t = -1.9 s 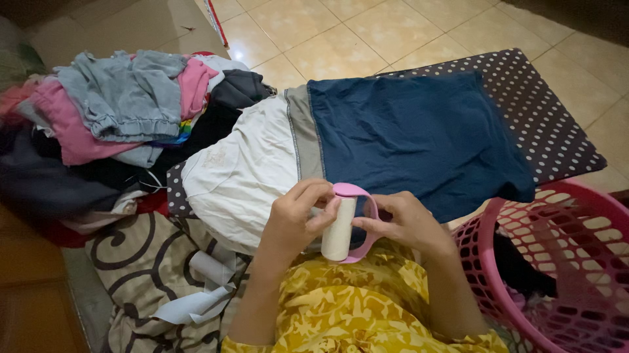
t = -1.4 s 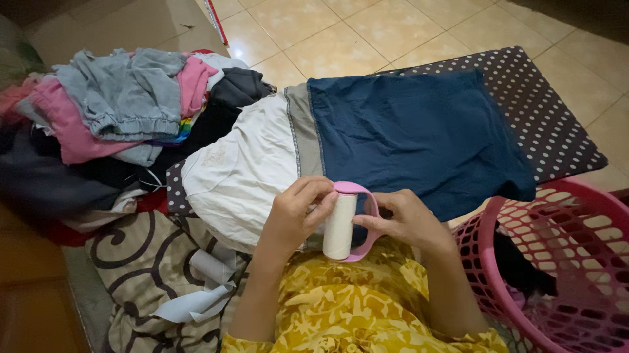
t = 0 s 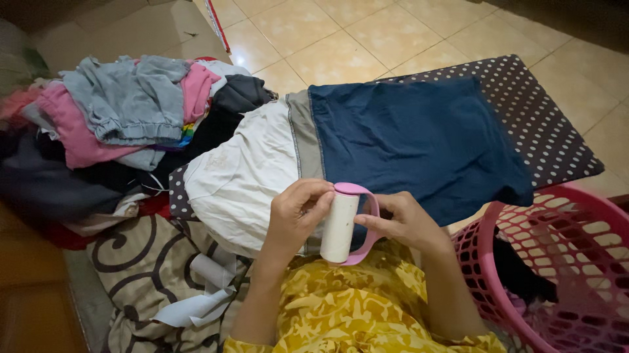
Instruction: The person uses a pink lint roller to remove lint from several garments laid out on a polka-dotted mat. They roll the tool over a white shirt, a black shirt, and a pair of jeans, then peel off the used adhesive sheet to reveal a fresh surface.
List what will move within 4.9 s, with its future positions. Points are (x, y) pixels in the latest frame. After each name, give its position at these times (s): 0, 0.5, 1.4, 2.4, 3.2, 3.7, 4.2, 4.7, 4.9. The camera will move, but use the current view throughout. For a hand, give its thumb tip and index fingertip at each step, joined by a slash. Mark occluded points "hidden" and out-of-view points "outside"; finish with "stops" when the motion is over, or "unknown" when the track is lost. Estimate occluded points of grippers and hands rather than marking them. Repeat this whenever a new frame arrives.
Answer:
pink lint roller: (347, 225) (347, 226) (350, 233) (354, 240) stops
left hand: (330, 195)/(330, 188) (331, 198)/(331, 191) (329, 200)/(334, 193) (334, 205)/(338, 199) (351, 217)/(342, 190) (337, 208)/(339, 198) (332, 206)/(337, 194) (339, 216)/(339, 203) (337, 215)/(336, 200)
right hand: (359, 221)/(360, 219) (359, 221)/(358, 219) (363, 235)/(358, 223) (370, 236)/(364, 227) (367, 223)/(361, 220) (366, 226)/(360, 219) stops

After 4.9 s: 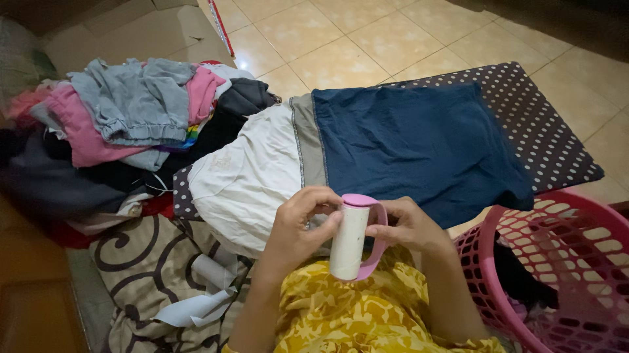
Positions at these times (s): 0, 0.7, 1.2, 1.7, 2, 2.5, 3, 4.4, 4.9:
pink lint roller: (356, 237) (356, 240) (357, 236) (361, 228) (362, 235) (360, 242) (360, 246) (368, 241) (400, 209)
white adhesive lint sheet: hidden hidden hidden hidden hidden hidden hidden (336, 212) (289, 212)
left hand: (338, 216)/(337, 201) (336, 211)/(338, 205) (343, 225)/(339, 192) (370, 236)/(352, 194) (361, 231)/(357, 210) (350, 236)/(355, 220) (343, 225)/(351, 216) (306, 203)/(305, 203) (204, 198)/(204, 198)
right hand: (368, 232)/(359, 221) (370, 233)/(362, 224) (371, 230)/(360, 215) (369, 225)/(361, 218) (371, 228)/(364, 220) (370, 231)/(359, 222) (374, 232)/(361, 228) (390, 214)/(369, 207) (438, 187)/(411, 183)

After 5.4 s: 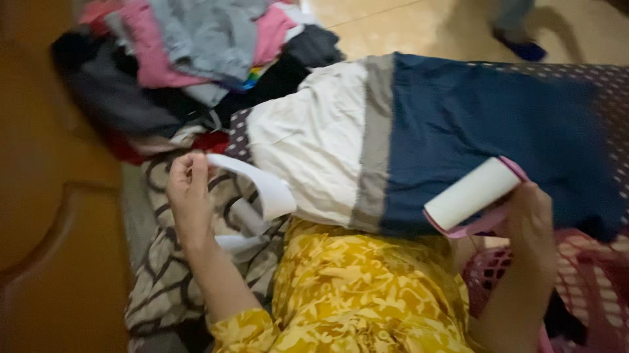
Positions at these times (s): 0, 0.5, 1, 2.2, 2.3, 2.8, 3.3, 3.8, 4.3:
pink lint roller: (478, 198) (466, 192) (464, 193) (453, 175) (452, 174) (437, 173) (443, 170) (449, 173) (451, 184)
white adhesive lint sheet: (263, 186) (189, 178) (231, 219) (227, 209) (230, 211) (243, 222) (234, 208) (229, 217) (213, 202)
left hand: (199, 157)/(207, 160) (177, 183)/(178, 183) (224, 199)/(216, 208) (205, 193)/(183, 161) (204, 193)/(184, 162) (217, 207)/(202, 167) (216, 196)/(189, 171) (221, 186)/(218, 178) (273, 164)/(274, 159)
right hand: (533, 179)/(501, 190) (508, 175)/(487, 188) (505, 178)/(486, 196) (461, 213)/(478, 160) (466, 208)/(491, 155) (451, 208)/(475, 150) (459, 204)/(481, 146) (467, 207)/(490, 152) (479, 207)/(480, 184)

